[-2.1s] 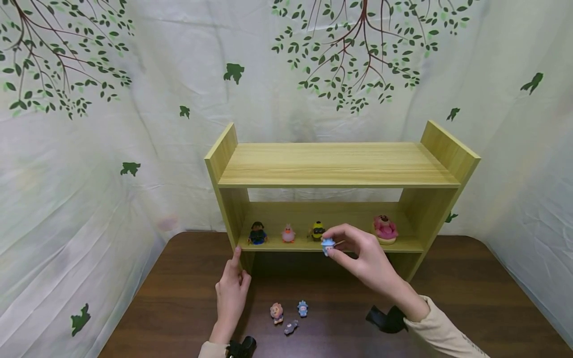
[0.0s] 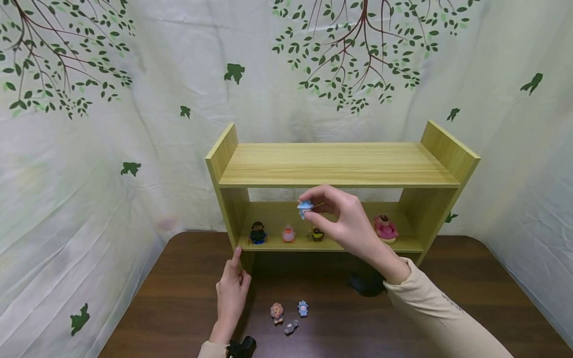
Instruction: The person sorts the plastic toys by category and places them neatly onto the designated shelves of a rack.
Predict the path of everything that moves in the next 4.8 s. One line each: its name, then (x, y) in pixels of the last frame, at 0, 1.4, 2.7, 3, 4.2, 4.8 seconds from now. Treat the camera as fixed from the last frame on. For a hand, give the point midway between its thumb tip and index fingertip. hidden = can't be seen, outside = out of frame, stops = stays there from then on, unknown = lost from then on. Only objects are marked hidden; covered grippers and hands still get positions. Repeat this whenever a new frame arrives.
small light-blue figurine: (304, 209) (272, 169) (256, 159) (254, 161) stops
right hand: (294, 210) (259, 171) (244, 160) (243, 162) (257, 159) (280, 165)

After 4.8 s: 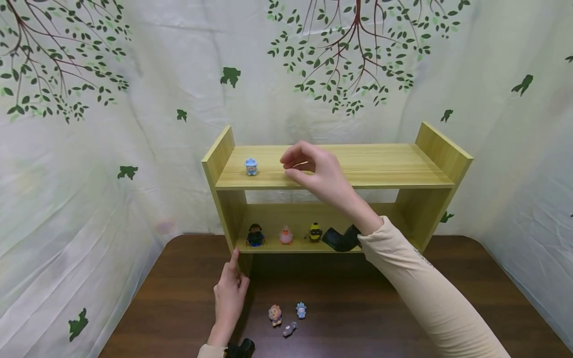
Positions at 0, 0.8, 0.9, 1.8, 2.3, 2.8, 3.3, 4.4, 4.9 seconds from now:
right hand: (276, 167) (298, 183) (300, 185) (305, 221) (303, 238) (296, 258) (291, 277) (295, 300) (297, 306)

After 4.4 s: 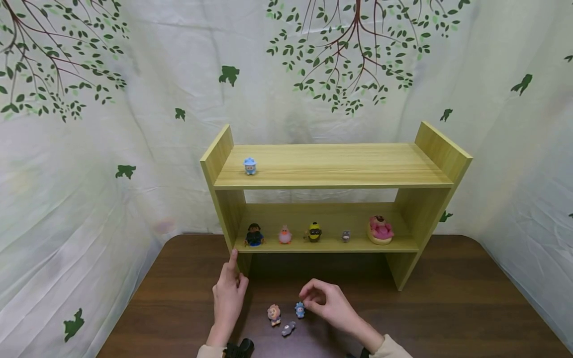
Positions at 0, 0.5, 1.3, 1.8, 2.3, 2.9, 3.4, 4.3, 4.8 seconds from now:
small light-blue figurine: (300, 310) (300, 310) (300, 310) (300, 310) (300, 310) (301, 312) (302, 310) (308, 294) (312, 286)
right hand: (294, 300) (296, 305) (294, 309) (291, 308) (291, 309) (292, 312) (292, 309) (297, 292) (300, 284)

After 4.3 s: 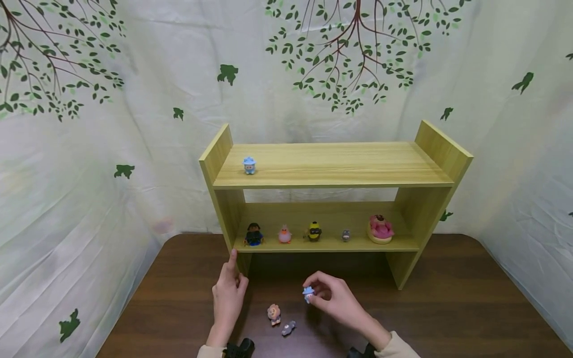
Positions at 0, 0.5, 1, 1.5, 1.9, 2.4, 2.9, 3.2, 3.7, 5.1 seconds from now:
small light-blue figurine: (308, 294) (311, 286) (317, 274) (321, 265) (323, 258) (325, 247) (324, 237) (324, 231) (321, 222) (318, 188)
right hand: (297, 292) (300, 284) (305, 272) (309, 264) (313, 257) (315, 245) (314, 236) (314, 230) (312, 221) (309, 189)

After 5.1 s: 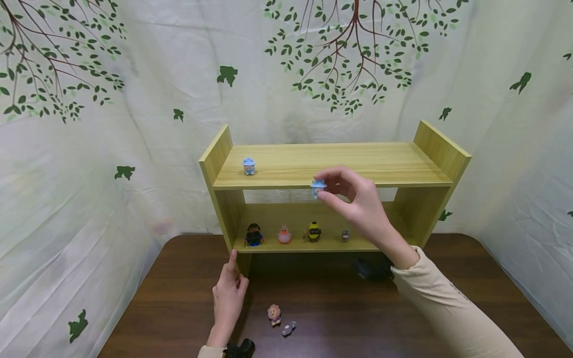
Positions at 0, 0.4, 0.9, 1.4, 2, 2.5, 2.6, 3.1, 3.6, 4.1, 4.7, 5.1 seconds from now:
small light-blue figurine: (318, 188) (313, 177) (307, 168) (302, 163) (299, 161) (299, 163) stops
right hand: (309, 189) (302, 177) (295, 167) (290, 162) (288, 159) (287, 161) (287, 162) (289, 162) (295, 159) (305, 161) (320, 168) (328, 178)

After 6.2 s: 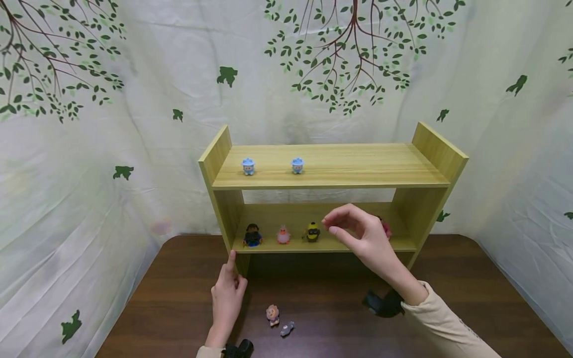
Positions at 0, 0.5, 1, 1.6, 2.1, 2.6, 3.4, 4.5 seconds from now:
right hand: (319, 226) (314, 250) (307, 271) (302, 288) (297, 303) (290, 317) (284, 327) (285, 325)

